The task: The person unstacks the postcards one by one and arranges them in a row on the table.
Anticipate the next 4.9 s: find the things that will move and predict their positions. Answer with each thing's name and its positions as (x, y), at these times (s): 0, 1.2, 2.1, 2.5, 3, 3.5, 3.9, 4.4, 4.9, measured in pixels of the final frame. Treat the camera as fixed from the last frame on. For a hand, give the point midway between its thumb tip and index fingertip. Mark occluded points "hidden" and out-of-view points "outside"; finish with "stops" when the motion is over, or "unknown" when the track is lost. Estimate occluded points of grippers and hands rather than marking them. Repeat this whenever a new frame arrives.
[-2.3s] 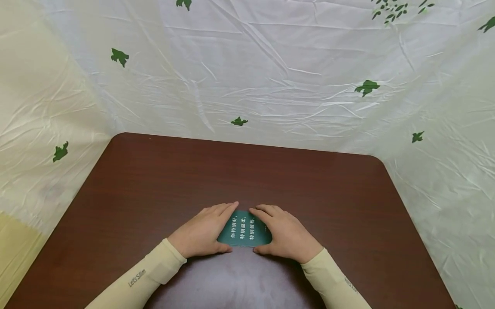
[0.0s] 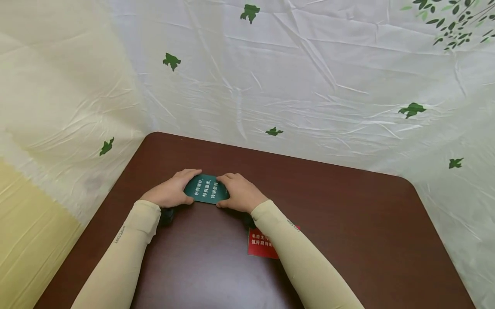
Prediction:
red postcard: (267, 243) (267, 243) (273, 241) (273, 241) (272, 239) (263, 210) (256, 199) stops
left hand: (207, 183) (240, 186) (270, 234) (270, 234) (269, 232) (260, 204) (252, 193) stops
right hand: (226, 190) (268, 210) (290, 240) (290, 241) (288, 238) (277, 212) (270, 200) (268, 198) (267, 197)

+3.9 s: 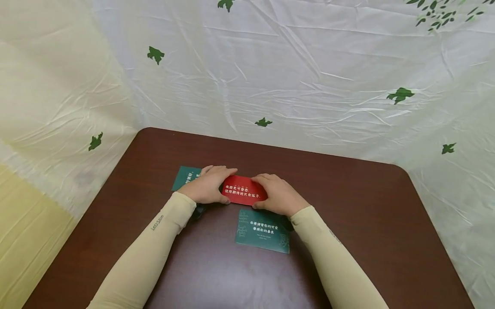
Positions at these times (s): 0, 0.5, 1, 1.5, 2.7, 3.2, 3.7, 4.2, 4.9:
red postcard: (244, 191) (241, 189) (239, 189) (238, 190) (255, 189) stops
green postcard with small text and patterned border: (262, 232) (262, 232) (262, 232) (262, 232) (262, 232) (262, 231) (279, 212) (288, 194) (287, 195)
left hand: (243, 185) (240, 184) (240, 183) (240, 183) (261, 228) (263, 228) (278, 209) (289, 192) (287, 193)
right hand: (261, 192) (259, 190) (258, 189) (260, 188) (274, 232) (276, 232) (293, 210) (303, 194) (301, 195)

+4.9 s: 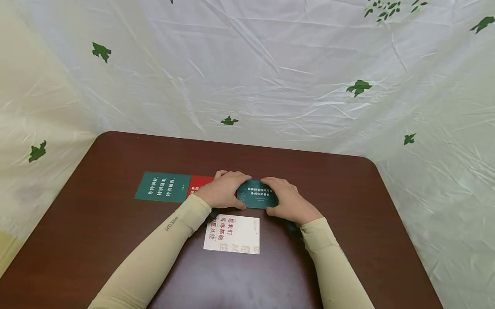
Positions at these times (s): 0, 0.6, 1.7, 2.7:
left hand: (258, 191) (257, 191) (235, 223) (233, 228)
right hand: (272, 193) (271, 193) (248, 228) (246, 234)

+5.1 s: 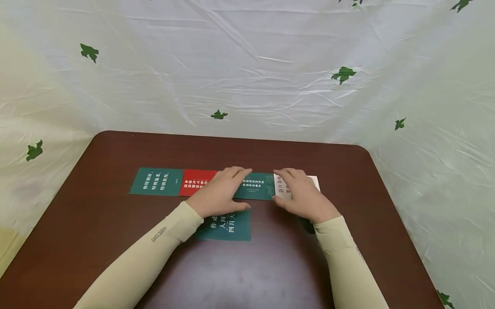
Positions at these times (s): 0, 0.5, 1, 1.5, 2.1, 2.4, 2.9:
green postcard with large white characters: (225, 224) (225, 224) (223, 223) (223, 225) (226, 223) (238, 216) (301, 193)
left hand: (259, 188) (222, 217) (221, 221) (221, 221) (223, 221) (236, 215) (297, 192)
right hand: (281, 184) (241, 220) (243, 222) (242, 223) (242, 222) (255, 215) (315, 192)

